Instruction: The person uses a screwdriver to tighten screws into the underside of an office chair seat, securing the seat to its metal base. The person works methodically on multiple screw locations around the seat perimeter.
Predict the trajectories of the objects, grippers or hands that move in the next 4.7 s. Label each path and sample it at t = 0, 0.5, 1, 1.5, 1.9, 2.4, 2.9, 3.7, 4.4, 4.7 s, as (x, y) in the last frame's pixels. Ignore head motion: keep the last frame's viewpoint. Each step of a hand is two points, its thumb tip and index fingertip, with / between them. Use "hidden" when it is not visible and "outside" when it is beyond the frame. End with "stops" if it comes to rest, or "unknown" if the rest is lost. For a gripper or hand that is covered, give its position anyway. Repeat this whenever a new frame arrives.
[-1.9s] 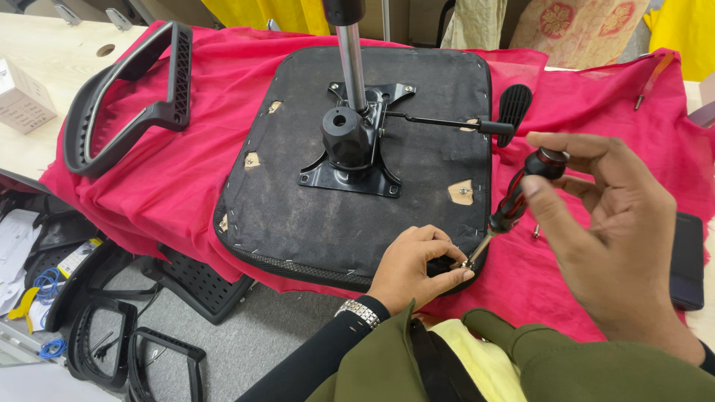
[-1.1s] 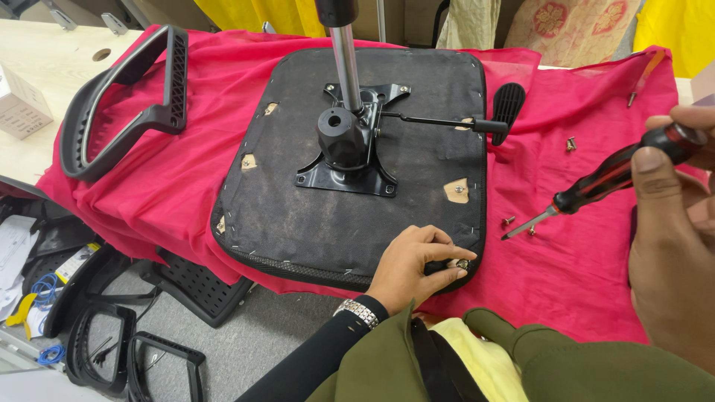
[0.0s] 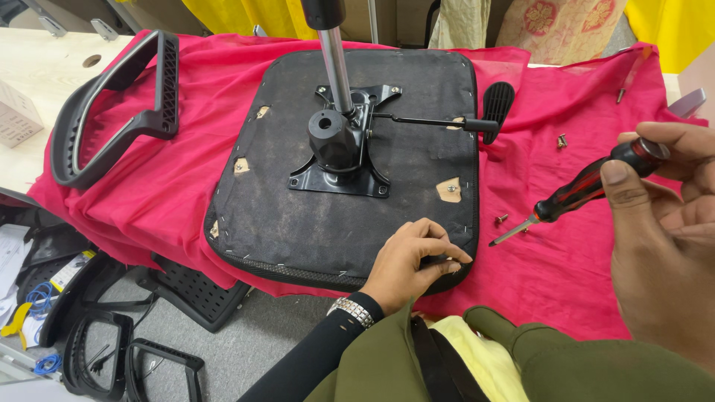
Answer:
black and red screwdriver: (575, 192) (552, 201) (521, 211) (517, 213) (520, 213) (520, 216) (522, 219) (523, 220) stops
left hand: (463, 272)/(469, 253) (462, 271)/(459, 258) (461, 280)/(461, 254) (461, 278)/(468, 263) (459, 277)/(470, 253) (458, 269)/(464, 256) (460, 272)/(456, 257) (455, 264)/(459, 256) (459, 276)/(460, 263) (463, 275)/(452, 263)
right hand: (616, 162)/(646, 130) (575, 175)/(611, 136) (524, 204)/(539, 162) (521, 206)/(535, 166) (525, 205)/(542, 164) (527, 206)/(546, 168) (527, 209)/(545, 169) (530, 211)/(546, 170) stops

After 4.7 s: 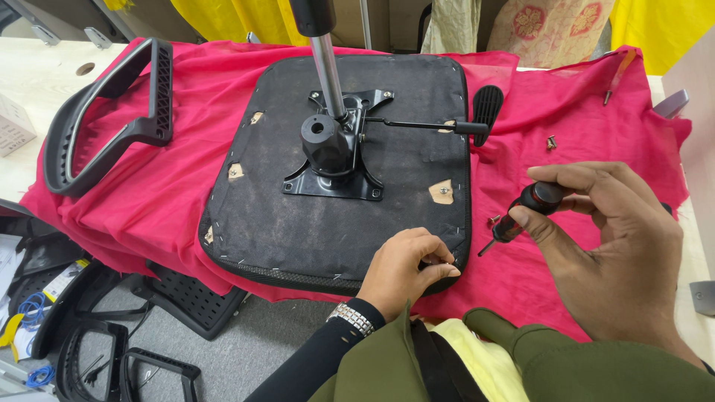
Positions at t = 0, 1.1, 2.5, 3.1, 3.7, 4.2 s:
black and red screwdriver: (514, 221) (536, 221) (608, 200) (594, 194) (571, 192) (542, 195)
silver screw: (446, 265) (449, 257) hidden (503, 220) stops
left hand: (456, 274)/(445, 262) (455, 259)/(444, 252) (495, 216)/(499, 209) (466, 202)/(466, 180) (446, 211)/(447, 187) (444, 214)/(441, 187)
right hand: (520, 210)/(536, 171) (543, 211)/(560, 173) (607, 199)/(631, 163) (595, 192)/(619, 158) (579, 188)/(611, 155) (551, 185)/(571, 148)

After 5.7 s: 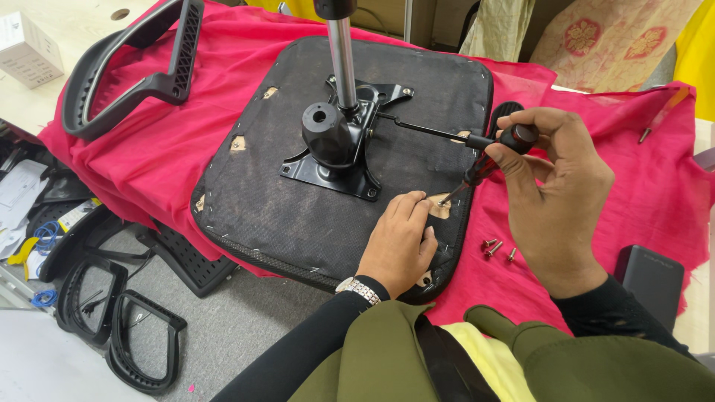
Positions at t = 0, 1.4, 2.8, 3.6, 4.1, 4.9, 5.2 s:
black and red screwdriver: (485, 164) (473, 158) (470, 148) (476, 152) (467, 156) stops
left hand: (429, 233)/(428, 202) (430, 233)/(430, 203) (473, 163)/(461, 143) (483, 172)/(471, 133) (481, 179)/(465, 136) (480, 164)/(460, 132) (480, 169)/(465, 135)
right hand: (491, 143)/(513, 125) (460, 132)/(511, 114) (448, 140)/(484, 114) (472, 143)/(472, 110) (473, 150)/(474, 117) (477, 149)/(482, 112) (466, 148)/(487, 115)

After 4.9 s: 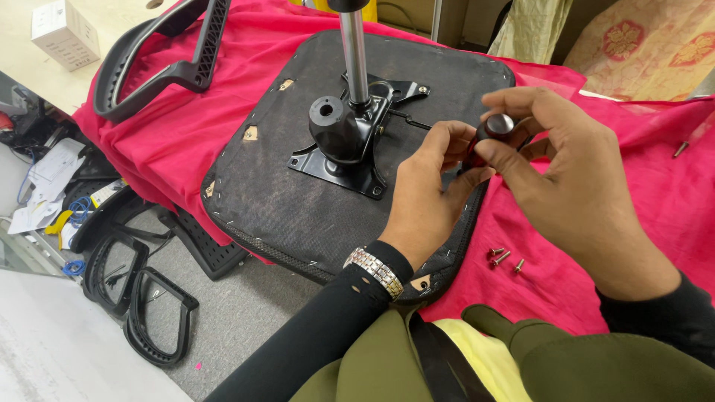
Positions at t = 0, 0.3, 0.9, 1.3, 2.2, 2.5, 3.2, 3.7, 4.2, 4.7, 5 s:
left hand: (491, 168)/(471, 133) (490, 173)/(477, 136) (482, 171)/(470, 140) (484, 168)/(472, 143) (488, 195)/(474, 143) (451, 222)/(451, 196) (446, 216)/(445, 203) (450, 213)/(450, 201) (451, 214)/(449, 201) (425, 173)/(433, 166) (362, 37)/(412, 67)
right hand: (486, 152)/(494, 112) (475, 150)/(499, 116) (473, 155)/(477, 111) (470, 156)/(483, 110) (484, 144)/(508, 115) (484, 140)/(531, 122) (475, 164)/(486, 125) (474, 152)/(509, 131) (482, 136)/(485, 94) (469, 136)/(516, 115) (472, 134)/(518, 117)

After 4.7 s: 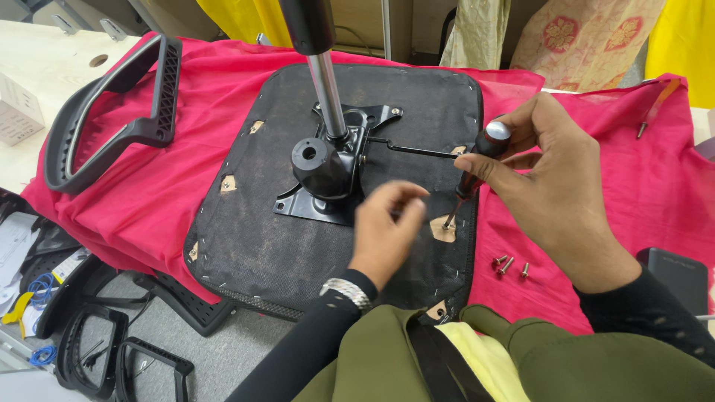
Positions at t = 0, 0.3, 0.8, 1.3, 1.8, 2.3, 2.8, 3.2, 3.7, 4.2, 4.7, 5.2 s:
left hand: (420, 199)/(425, 190) (354, 91)/(407, 111) (405, 120)/(444, 99) (161, 2)/outside (53, 83)/outside (363, 116)/(400, 81) (434, 209)/(438, 194) (439, 232)/(442, 212) (455, 220)/(445, 191) (476, 187)/(480, 152) (473, 189)/(477, 163) (476, 187)/(483, 157)
right hand: (460, 160)/(503, 134) (464, 159)/(506, 137) (461, 158)/(505, 135) (462, 163)/(506, 136) (468, 169)/(513, 141) (463, 171)/(494, 134) (480, 165)/(481, 123) (500, 181)/(481, 141) (472, 162)/(516, 140) (487, 162)/(478, 133) (471, 163)/(470, 127) (490, 164)/(471, 125)

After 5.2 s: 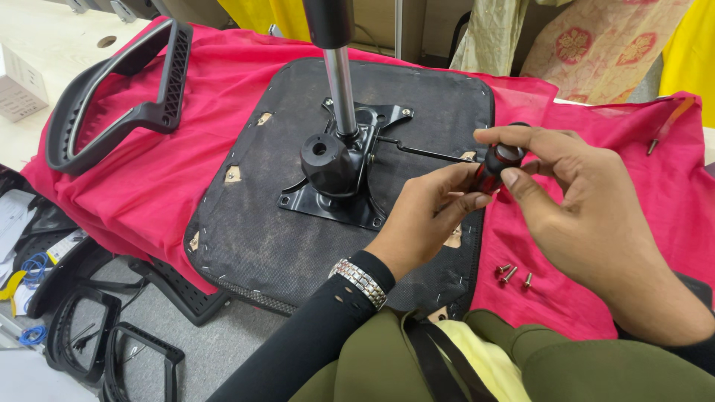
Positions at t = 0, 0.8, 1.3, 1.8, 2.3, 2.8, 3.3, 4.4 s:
left hand: (487, 199)/(496, 169) (492, 209)/(482, 183) (492, 206)/(486, 185) (470, 236)/(467, 201) (455, 235)/(452, 229) stops
right hand: (505, 177)/(488, 136) (495, 173)/(500, 137) (491, 174)/(497, 142) (497, 172)/(498, 135) (496, 164)/(501, 130) (495, 166)/(486, 129) (502, 156)/(501, 127) (503, 171)/(512, 136)

